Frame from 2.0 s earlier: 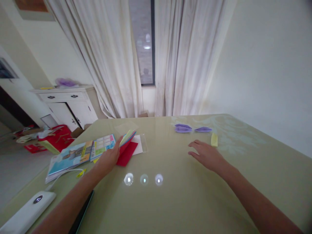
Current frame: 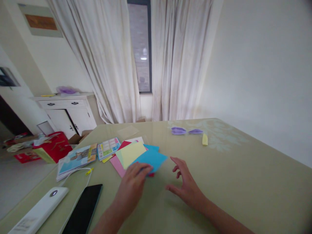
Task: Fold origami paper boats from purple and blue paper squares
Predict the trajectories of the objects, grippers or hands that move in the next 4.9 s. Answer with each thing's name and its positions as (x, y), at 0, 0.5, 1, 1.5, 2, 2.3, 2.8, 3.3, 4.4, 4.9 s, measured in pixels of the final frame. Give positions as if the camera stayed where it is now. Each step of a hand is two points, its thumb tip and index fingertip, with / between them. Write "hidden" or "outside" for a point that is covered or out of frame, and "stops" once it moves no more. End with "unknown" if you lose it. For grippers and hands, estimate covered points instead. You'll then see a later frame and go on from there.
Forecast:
blue paper square: (150, 161) (161, 183) (164, 198) (165, 198) (167, 208) (168, 209) (168, 209) (171, 212) (169, 204) (169, 203)
left hand: (138, 173)/(148, 167) (158, 205)/(167, 202) (154, 209)/(160, 209) (152, 199)/(154, 191) (157, 203)/(157, 196) (157, 206)/(157, 198) (162, 224)/(165, 216) unknown
right hand: (168, 183)/(169, 160) (179, 195)/(174, 192) (179, 208)/(175, 207) (174, 196)/(178, 199) (179, 203)/(176, 198) (178, 200)/(178, 203) (179, 196)/(178, 199) (177, 199)/(181, 204) (179, 194)/(184, 201) (179, 195)/(184, 200)

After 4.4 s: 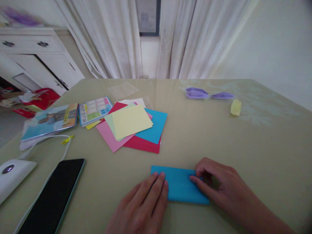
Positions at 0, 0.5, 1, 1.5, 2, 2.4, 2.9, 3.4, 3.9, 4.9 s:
blue paper square: (178, 185) (178, 185) (175, 185) (176, 181) (173, 182) (174, 179) (171, 181) (172, 182) (184, 202) (177, 189)
left hand: (161, 201)/(169, 185) (160, 201)/(168, 184) (167, 211)/(170, 187) (158, 207)/(171, 189) (148, 212)/(158, 184) (158, 227)/(167, 197) (155, 169)/(156, 159) (155, 172)/(156, 169) (163, 220)/(173, 215) (158, 211)/(169, 201)
right hand: (192, 175)/(198, 182) (192, 175)/(197, 180) (194, 171)/(198, 175) (178, 219)/(170, 196) outside/(196, 202) outside/(198, 204) (191, 228)/(193, 196) (193, 225)/(193, 196) (215, 219)/(225, 199) (202, 223)/(194, 208)

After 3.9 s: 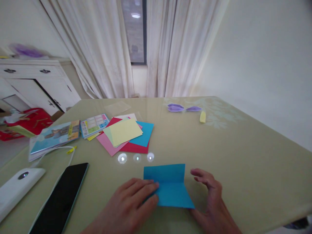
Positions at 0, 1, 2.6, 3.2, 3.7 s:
left hand: (151, 199)/(159, 197) (149, 202)/(157, 192) (151, 183)/(151, 186) (146, 198)/(156, 189) (157, 220)/(158, 194)
right hand: (189, 197)/(193, 179) (181, 202)/(176, 194) (178, 186)/(184, 190) stops

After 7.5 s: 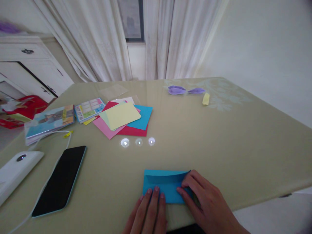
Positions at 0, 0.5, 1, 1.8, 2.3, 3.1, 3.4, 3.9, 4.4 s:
right hand: (181, 187)/(182, 193) (182, 186)/(182, 187) (191, 202)/(183, 187) (193, 200)/(183, 186) unknown

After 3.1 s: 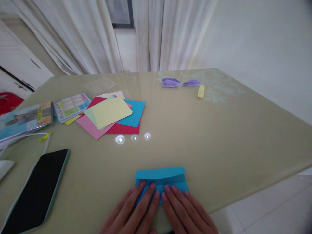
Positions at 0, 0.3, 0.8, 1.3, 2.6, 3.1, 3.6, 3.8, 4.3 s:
left hand: (154, 221)/(158, 197) (154, 224)/(158, 198) (164, 216)/(167, 197) unknown
right hand: (176, 221)/(162, 200) (184, 215)/(177, 188) (198, 202)/(185, 185) (203, 189)/(189, 175) (198, 190)/(180, 179) (185, 233)/(180, 202) (183, 225)/(178, 198) (190, 222)/(184, 198) (185, 217)/(181, 191)

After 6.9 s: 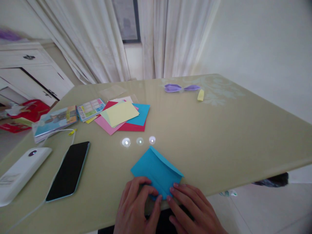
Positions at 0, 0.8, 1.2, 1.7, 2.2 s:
left hand: (155, 193)/(155, 194) (157, 192)/(156, 192) (156, 191)/(157, 193) (156, 189)/(156, 188) (157, 191)/(156, 186)

